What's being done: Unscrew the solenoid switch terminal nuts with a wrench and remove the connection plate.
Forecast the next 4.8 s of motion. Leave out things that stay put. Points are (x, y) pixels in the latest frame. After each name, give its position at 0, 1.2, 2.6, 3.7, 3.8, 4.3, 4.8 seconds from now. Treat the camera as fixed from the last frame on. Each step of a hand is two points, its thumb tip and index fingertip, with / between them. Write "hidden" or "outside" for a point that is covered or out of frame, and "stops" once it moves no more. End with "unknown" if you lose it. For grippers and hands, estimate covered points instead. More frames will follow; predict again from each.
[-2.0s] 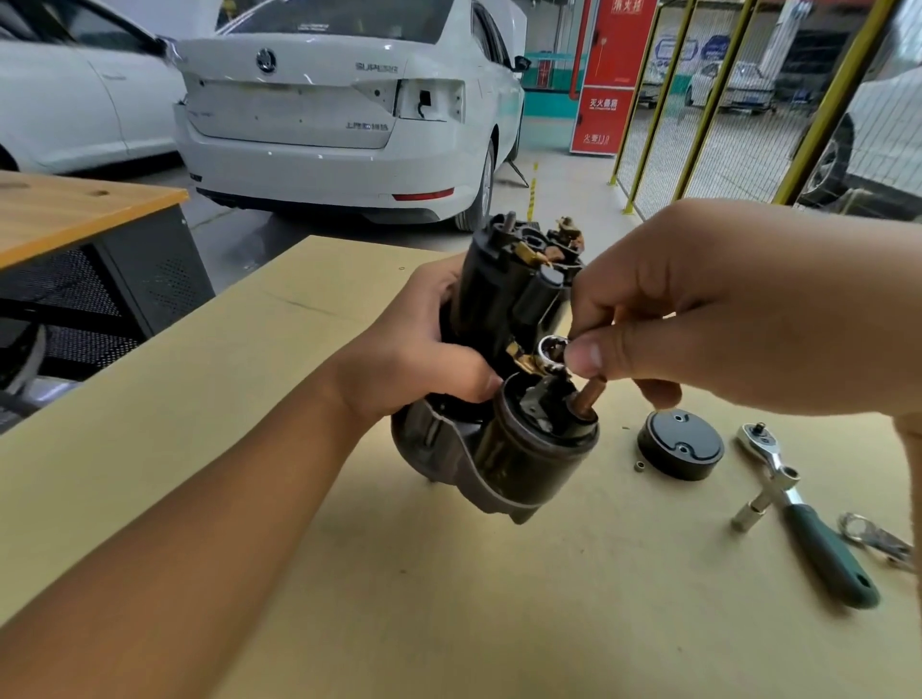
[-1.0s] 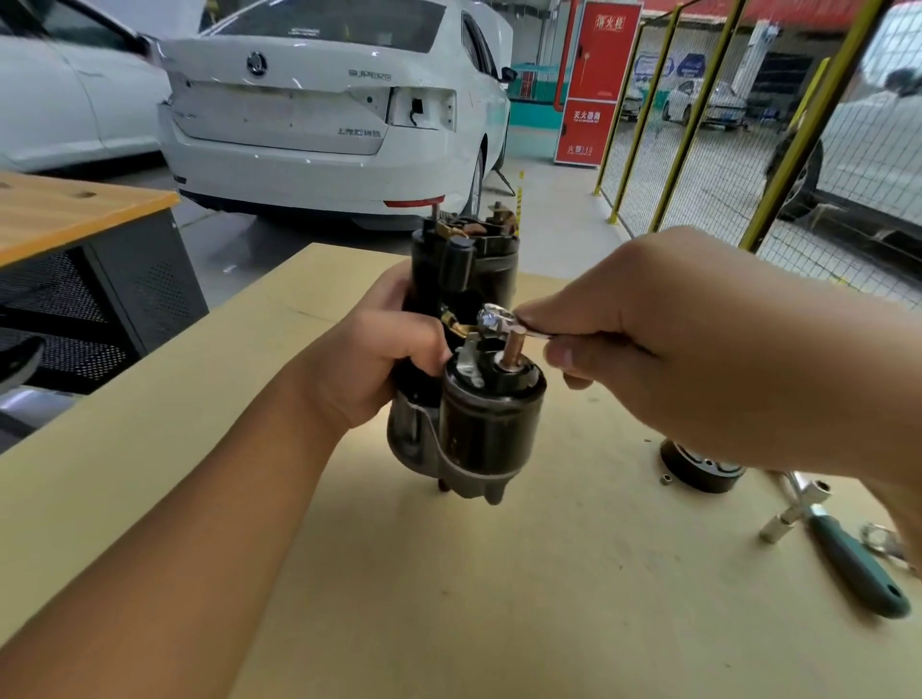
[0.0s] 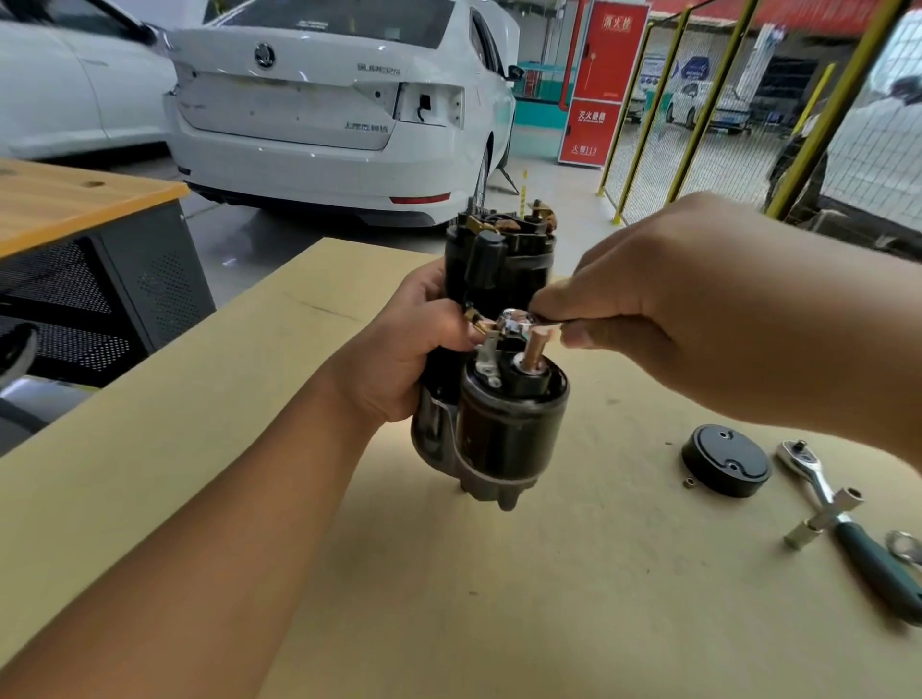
black and silver starter motor: (490, 368) (498, 364) (486, 363) (499, 375) (499, 383) (509, 378) (509, 373)
silver combination wrench: (545, 323) (677, 401) (595, 272) (560, 333) (579, 304) (662, 316) (658, 310)
larger silver terminal nut: (514, 324) (522, 320) (522, 320) (528, 340) (523, 351) (544, 342) (541, 331)
left hand: (482, 340)/(510, 303) (494, 334)/(517, 288) (480, 324)/(520, 295) (503, 348)/(526, 319) (520, 354)/(539, 319) (508, 344)/(530, 305) (512, 343)/(537, 300)
right hand: (547, 330)/(508, 342) (578, 371)/(601, 364) (617, 262)/(620, 326) (568, 308)/(568, 341) (600, 290)/(600, 322) (560, 328)/(569, 351) (575, 300)/(566, 350)

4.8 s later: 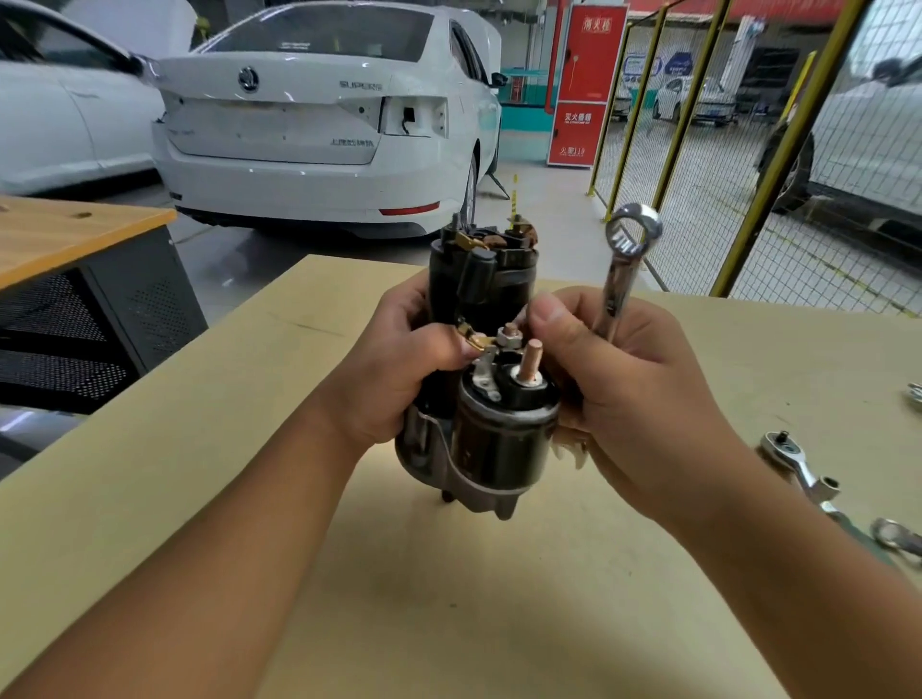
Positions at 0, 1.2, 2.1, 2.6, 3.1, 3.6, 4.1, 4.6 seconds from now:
black and silver starter motor: (480, 382) (494, 365) (502, 365) (504, 362) (512, 362) (514, 359) stops
silver combination wrench: (611, 314) (597, 295) (607, 318) (628, 293) (670, 245) (680, 258) (675, 256) (683, 253)
larger silver terminal nut: (509, 339) (535, 310) (542, 304) (542, 300) (558, 302) (557, 301) (553, 297) (561, 296)
left hand: (480, 353)/(504, 308) (496, 327)/(511, 282) (508, 322)/(517, 276) (505, 316)/(509, 277) (517, 318)/(515, 277) (519, 316)/(507, 280) stops
right hand: (530, 308)/(526, 357) (538, 293)/(550, 344) (558, 266)/(524, 311) (591, 214)/(538, 284) (582, 243)/(567, 272) (564, 289)/(578, 269) (569, 270)/(571, 262) (571, 282)/(576, 267)

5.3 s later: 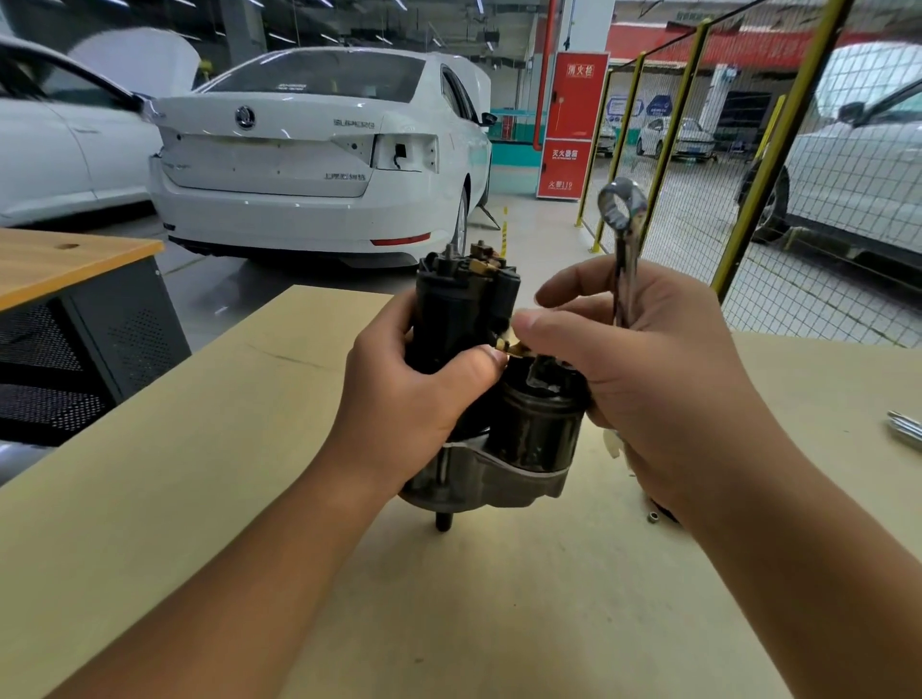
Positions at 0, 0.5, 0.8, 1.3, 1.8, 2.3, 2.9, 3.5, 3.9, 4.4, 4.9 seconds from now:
black and silver starter motor: (486, 392) (495, 394) (490, 393) (487, 394) (485, 393) (478, 385) (478, 383) (490, 390) (534, 414) (571, 424) (572, 427)
silver combination wrench: (624, 303) (680, 251) (675, 364) (615, 430) (645, 508) (632, 505) (755, 405) (814, 505) (823, 510) (840, 521) (871, 539)
larger silver terminal nut: hidden hidden hidden (639, 502) (613, 501) (613, 501) (613, 501) (613, 501) (613, 501) hidden hidden
left hand: (489, 349)/(476, 309) (502, 348)/(489, 308) (497, 347)/(486, 308) (492, 343)/(482, 306) (490, 342)/(483, 307) (482, 338)/(475, 309) (481, 325)/(474, 296) (504, 340)/(488, 303) (562, 380)/(525, 316) (618, 421)/(571, 324) (625, 424)/(572, 325)
right hand: (514, 318)/(539, 301) (595, 286)/(609, 260) (671, 439)/(666, 410) (625, 494)/(624, 462) (686, 503)/(693, 511) (690, 504)/(678, 508) (747, 430)/(764, 426) (793, 482)/(799, 478) (688, 369)/(675, 340) (622, 429)/(619, 412) (618, 424)/(628, 419)

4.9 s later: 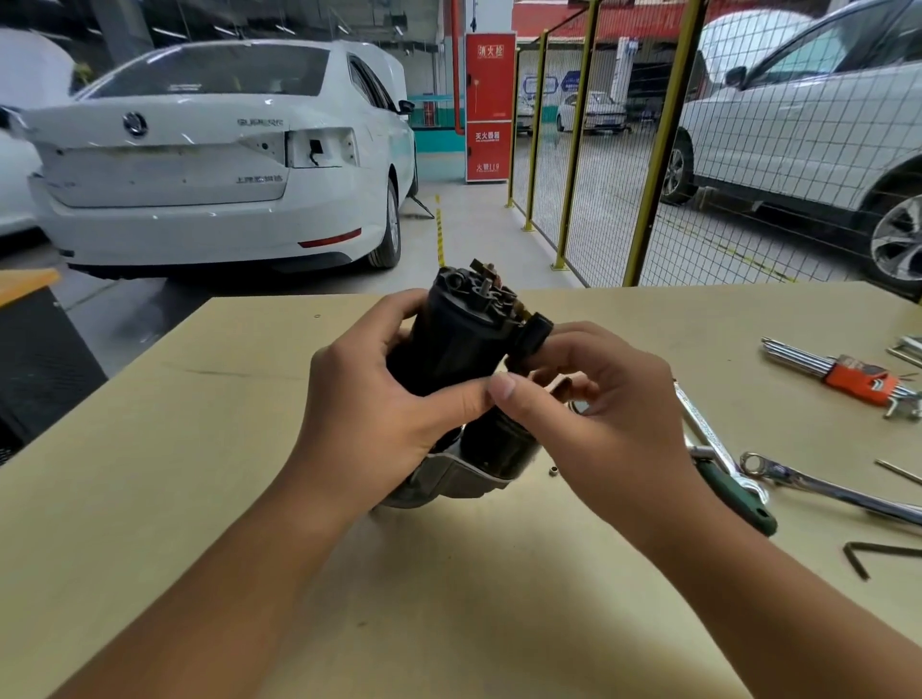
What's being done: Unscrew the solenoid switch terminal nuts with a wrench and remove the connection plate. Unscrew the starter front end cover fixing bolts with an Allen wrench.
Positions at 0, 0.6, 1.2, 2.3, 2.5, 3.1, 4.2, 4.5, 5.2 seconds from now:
black and silver starter motor: (464, 389) (459, 393) (457, 394) (417, 377) (420, 377) (396, 414) (431, 440) (447, 438) (443, 411)
long silver socket: (702, 453) (702, 453) (702, 453) (702, 453) (702, 453) (702, 453) (702, 453) (702, 453) (648, 449)
left hand: (504, 379)/(455, 298) (499, 385)/(450, 297) (492, 400)/(451, 298) (425, 327)/(393, 291) (421, 322)/(402, 303) (406, 344)/(383, 346) (334, 398)/(353, 368) (440, 476)/(456, 378) (417, 412)/(406, 381)
right hand: (501, 380)/(510, 374) (489, 389)/(508, 367) (475, 409)/(500, 391) (471, 419)/(467, 359) (451, 447)/(463, 357) (451, 459)/(453, 420) (488, 500)/(539, 507) (599, 376)/(589, 405) (640, 451)/(654, 447)

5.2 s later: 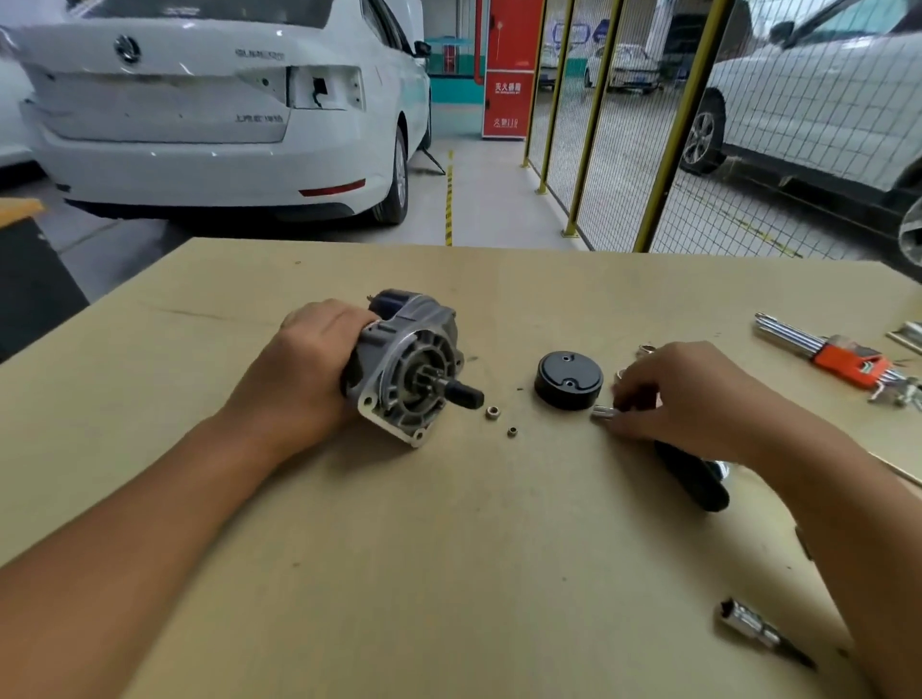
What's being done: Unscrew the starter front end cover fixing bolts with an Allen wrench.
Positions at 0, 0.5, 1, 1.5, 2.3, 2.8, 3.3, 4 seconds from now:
black and silver starter motor: (403, 363) (390, 336) (392, 344) (407, 368) (388, 404) (399, 377) (417, 384) (413, 384)
long silver socket: (608, 414) (684, 382) (702, 400) (694, 396) stops
dark L-shaped Allen wrench: (821, 530) (821, 530) (821, 530) (778, 514) (648, 333) (591, 294) (489, 333) (491, 322)
left hand: (374, 362)/(369, 330) (393, 376)/(344, 323) (403, 403)/(338, 333) (417, 439)/(357, 378) (367, 458)/(336, 420) (379, 378)/(339, 340) (420, 307)/(432, 304) (428, 331)/(439, 305)
right hand: (605, 417)/(619, 414) (664, 350)/(672, 370) (698, 385)/(721, 384) (773, 500)/(775, 495) (657, 325)/(640, 337) (573, 190)/(555, 222) (520, 327)/(534, 324) (508, 321)/(505, 330)

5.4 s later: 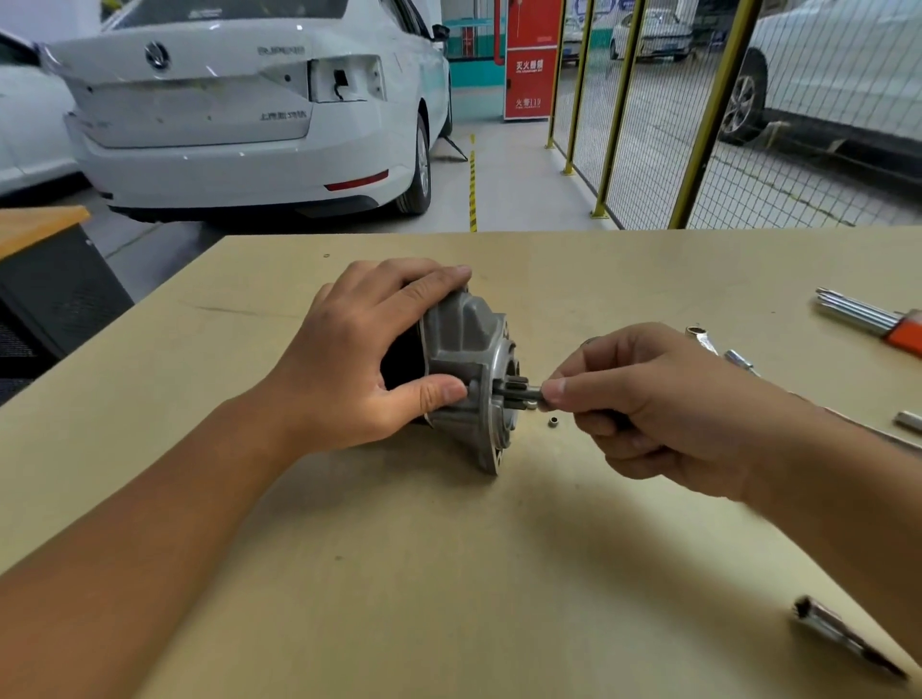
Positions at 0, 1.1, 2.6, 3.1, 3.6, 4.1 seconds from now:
black and silver starter motor: (454, 368) (388, 333) (427, 346) stops
dark L-shaped Allen wrench: (526, 395) (524, 371) (542, 370) (546, 370) (552, 372) (551, 376)
left hand: (463, 379)/(456, 270) (475, 344)/(472, 352) (396, 329)/(378, 313) (396, 327)/(379, 312) (401, 331)/(388, 314) (396, 328)/(388, 305)
right hand: (542, 407)/(557, 423) (536, 334)/(527, 385) (551, 346)/(576, 396) (573, 364)/(626, 405) (577, 362)/(618, 408) (576, 361)/(631, 415)

